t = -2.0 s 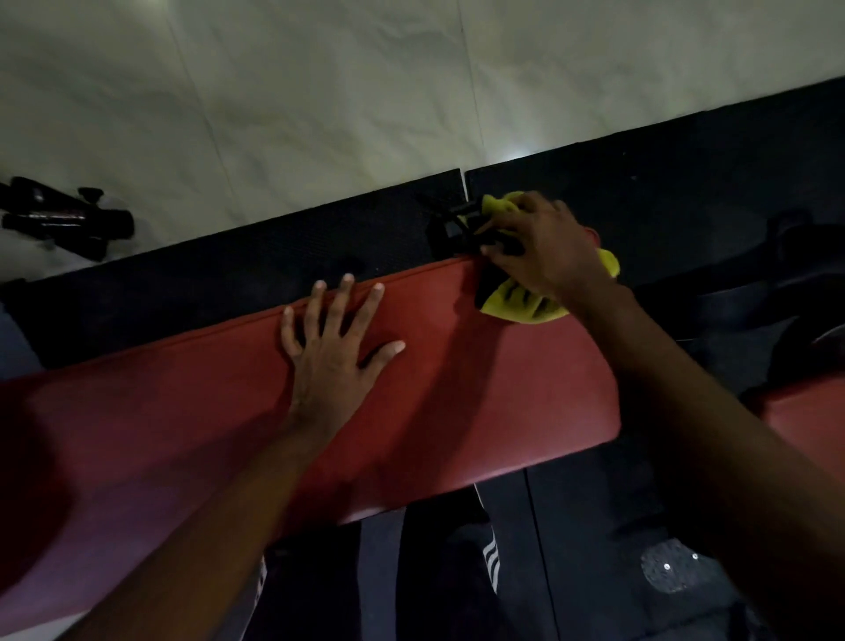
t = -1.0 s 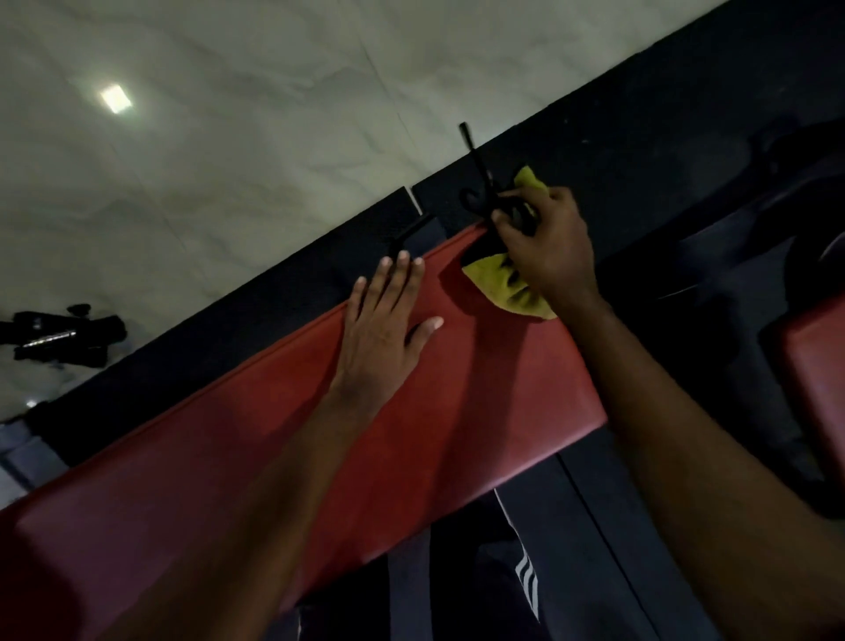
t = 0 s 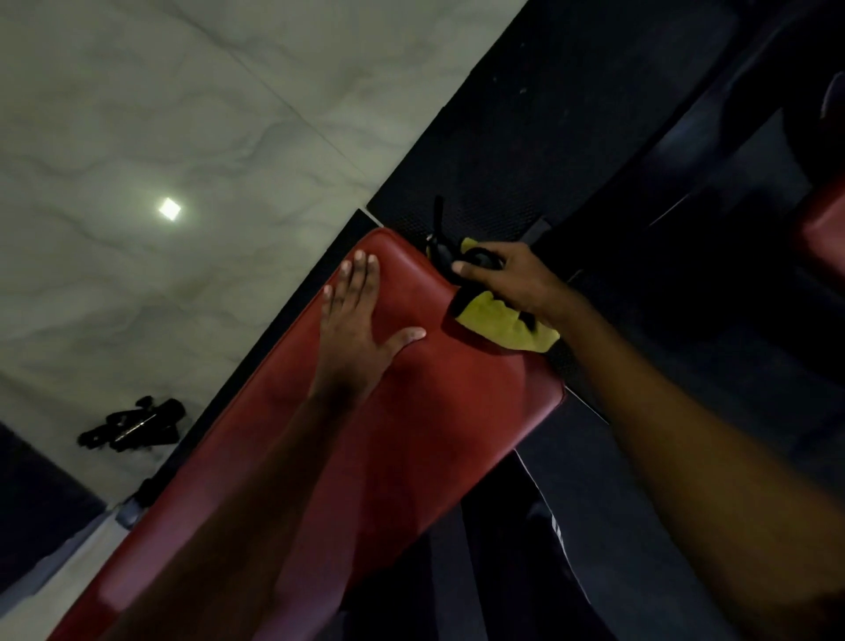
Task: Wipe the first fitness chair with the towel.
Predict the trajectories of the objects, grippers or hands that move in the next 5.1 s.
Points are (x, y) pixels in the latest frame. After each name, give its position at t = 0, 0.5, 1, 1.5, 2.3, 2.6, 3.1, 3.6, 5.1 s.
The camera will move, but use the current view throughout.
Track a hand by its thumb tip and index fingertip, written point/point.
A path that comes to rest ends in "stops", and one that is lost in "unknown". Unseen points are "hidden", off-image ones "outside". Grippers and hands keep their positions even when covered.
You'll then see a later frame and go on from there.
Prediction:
yellow and black towel: (495, 297) (520, 340) (598, 386) hidden hidden hidden hidden hidden hidden
left hand: (421, 324)/(364, 256) (422, 325)/(364, 256) (435, 299)/(387, 245) unknown
right hand: (453, 268)/(455, 252) (494, 303)/(500, 287) (584, 325)/(599, 309) unknown

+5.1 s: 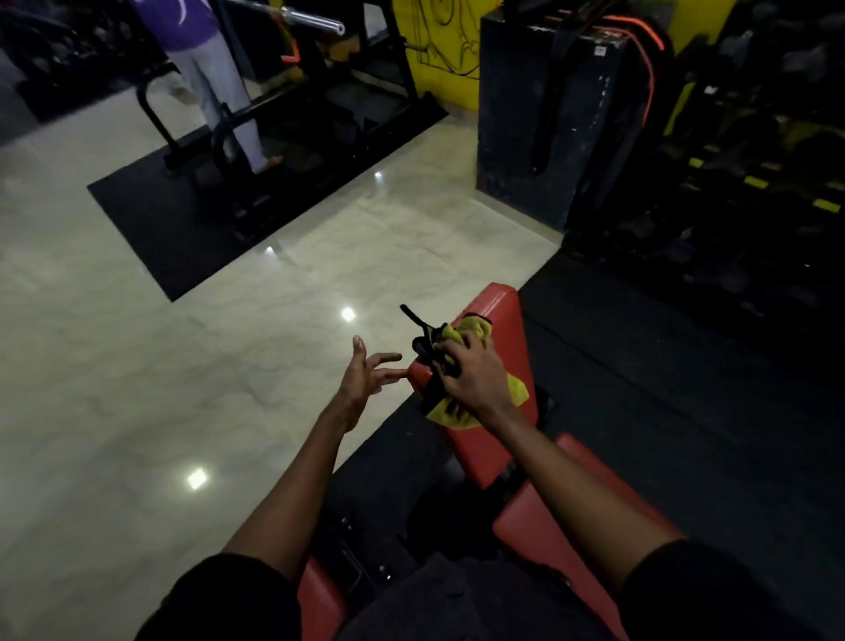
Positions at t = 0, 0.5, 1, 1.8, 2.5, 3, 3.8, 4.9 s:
yellow and black towel: (462, 373) (444, 421) (447, 439) (493, 332) (497, 339) (480, 380) (513, 344) (518, 349)
left hand: (357, 337)/(403, 361) (380, 323)/(414, 352) (428, 358)/(428, 355) (449, 346)/(449, 318) (451, 347)/(451, 318) (466, 330)/(471, 304) (489, 329)/(480, 293) (482, 340)/(488, 313)
right hand: (438, 360)/(442, 344) (421, 430)/(422, 401) (462, 410)/(469, 397) (480, 324)/(489, 302) (508, 313)/(520, 306) (488, 359)/(504, 351) (519, 324)/(532, 312) (525, 320)/(535, 318)

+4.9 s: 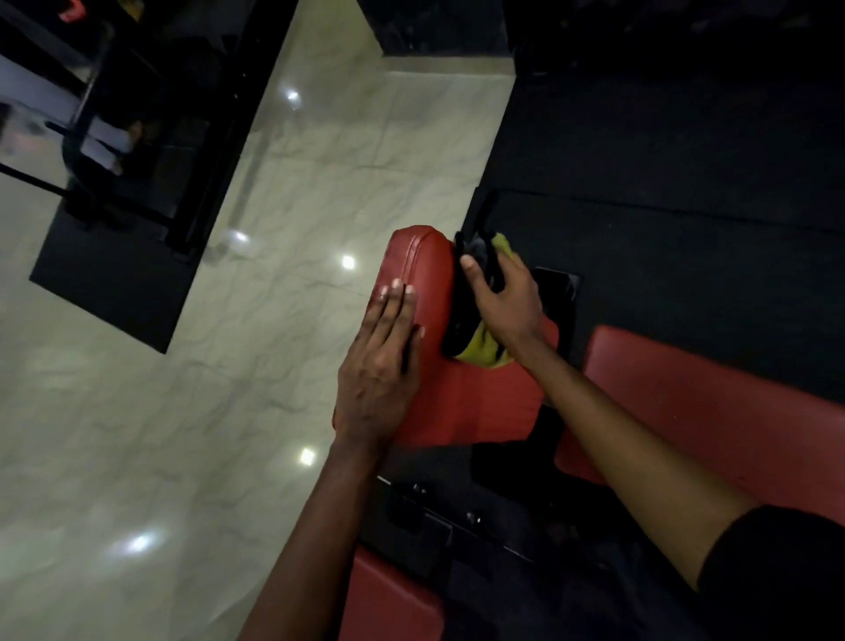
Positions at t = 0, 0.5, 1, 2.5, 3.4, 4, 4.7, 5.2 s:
yellow and black towel: (479, 301) (511, 332) (494, 387) (431, 449) (487, 426) (492, 435) (517, 420) (520, 412)
left hand: (414, 331)/(403, 290) (417, 335)/(418, 290) (415, 335)/(416, 294) (352, 409)/(353, 372) (441, 439)/(408, 407) (458, 436)/(424, 401) (460, 436)/(422, 410) (484, 448)/(419, 437)
right hand: (468, 260)/(486, 242) (508, 294)/(523, 294) (498, 358)/(518, 349) (422, 464)/(422, 445) (493, 402)/(514, 384) (490, 427)/(517, 403) (520, 407)/(539, 391) (515, 396)/(533, 378)

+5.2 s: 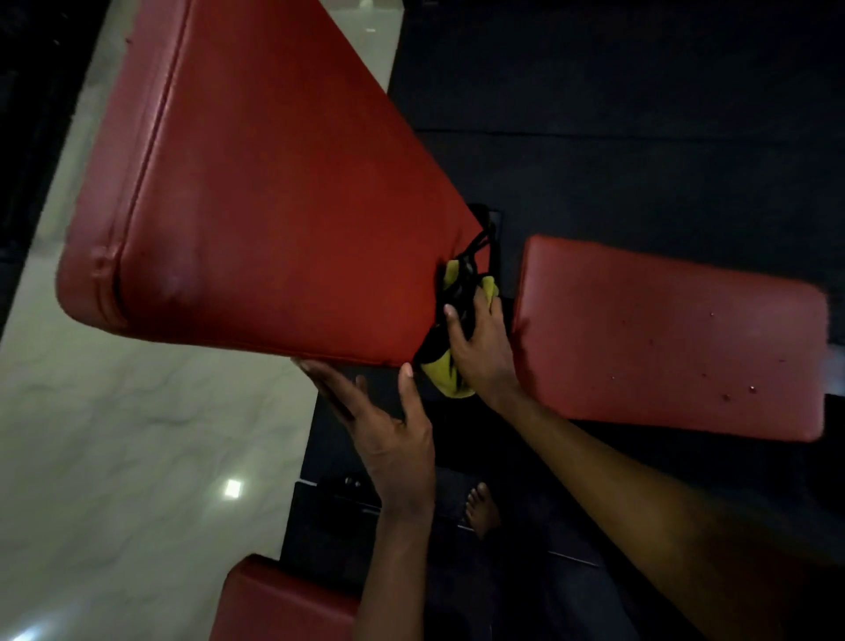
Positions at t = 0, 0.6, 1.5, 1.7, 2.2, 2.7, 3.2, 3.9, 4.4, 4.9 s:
yellow and black towel: (456, 328) (469, 354) (471, 286) (443, 257) (413, 143) (405, 111) (462, 209) (473, 326) (475, 377) (462, 396)
left hand: (409, 364)/(303, 357) (389, 336)/(291, 347) (380, 264)/(367, 202) (340, 225)/(319, 145) (347, 218)/(330, 153) (354, 222)/(342, 155) (399, 281)/(398, 214) (446, 307)/(451, 237) (450, 306)/(455, 243) (447, 338)/(456, 283)
right hand: (446, 303)/(467, 284) (468, 326)/(483, 317) (461, 252)/(473, 238) (429, 230)/(435, 203) (395, 102)/(389, 82) (384, 44)/(362, 47) (457, 177)/(455, 169) (475, 300)/(485, 282) (477, 346)/(485, 330) (480, 359)/(463, 370)

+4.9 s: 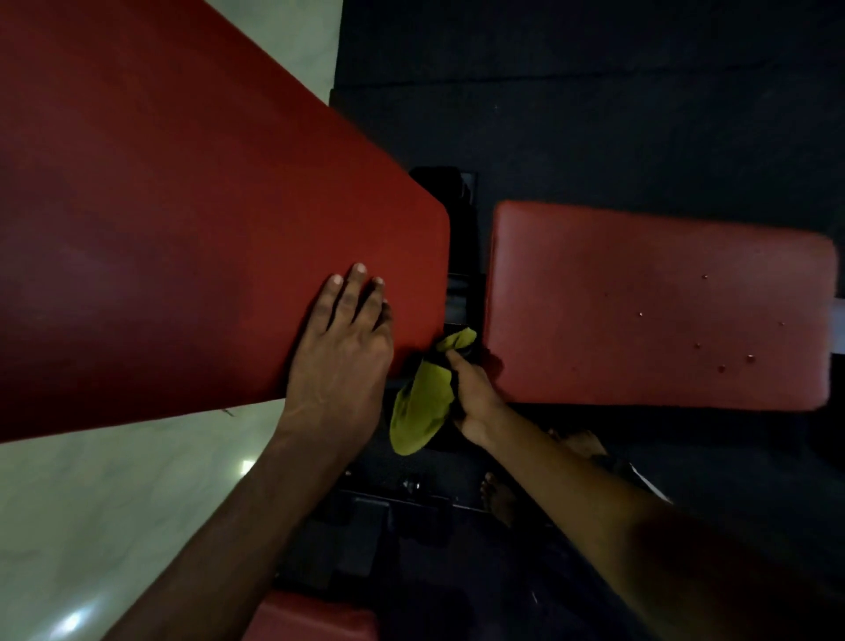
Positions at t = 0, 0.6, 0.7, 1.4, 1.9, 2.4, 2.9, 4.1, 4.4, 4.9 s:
yellow and black towel: (428, 394) (471, 412) (496, 383) (631, 308) (600, 282) (554, 275) (535, 310) (594, 328) (571, 316) (545, 270)
left hand: (385, 347)/(392, 279) (370, 334)/(388, 271) (377, 336)/(379, 287) (507, 386)/(488, 364) (500, 404)/(487, 378) (488, 412)/(476, 385) (482, 413)/(478, 389) (515, 398)/(479, 368) (529, 403)/(478, 371) (523, 371)/(474, 353)
right hand: (444, 352)/(429, 364) (479, 363)/(455, 374) (499, 339)/(477, 344) (590, 320)/(584, 275) (564, 309)/(560, 263) (527, 290)/(517, 261) (507, 327)/(494, 304) (573, 347)/(558, 317) (543, 329)/(527, 307) (510, 289)/(506, 264)

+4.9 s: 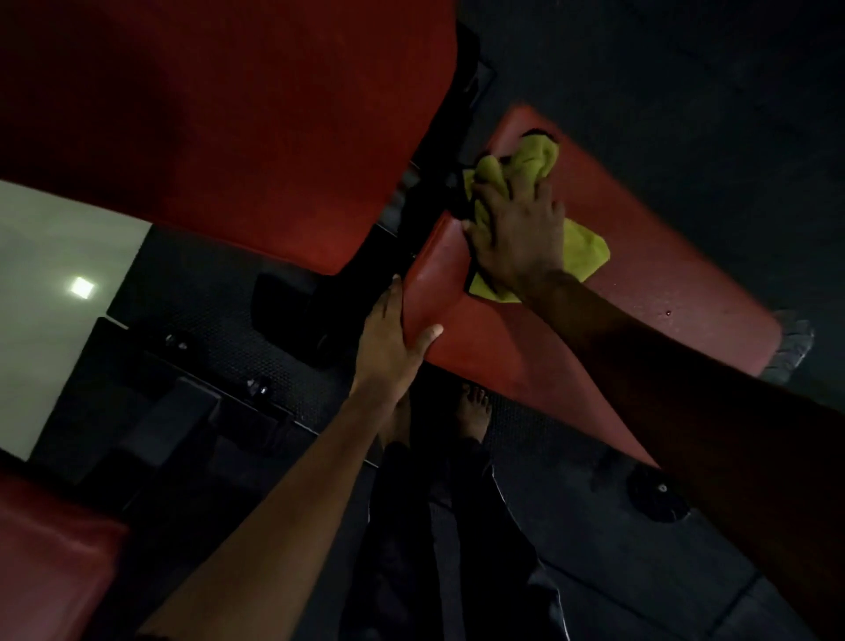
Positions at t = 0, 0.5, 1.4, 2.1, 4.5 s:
yellow and black towel: (526, 219) (517, 197) (547, 176) (580, 177) hidden
left hand: (440, 324)/(394, 276) (441, 321)/(407, 270) (502, 285)/(445, 214) (502, 285)/(445, 215) (444, 314)/(447, 216)
right hand: (475, 220)/(485, 188) (469, 195)/(474, 171) (498, 173)/(498, 141) (543, 165)/(553, 134) unknown

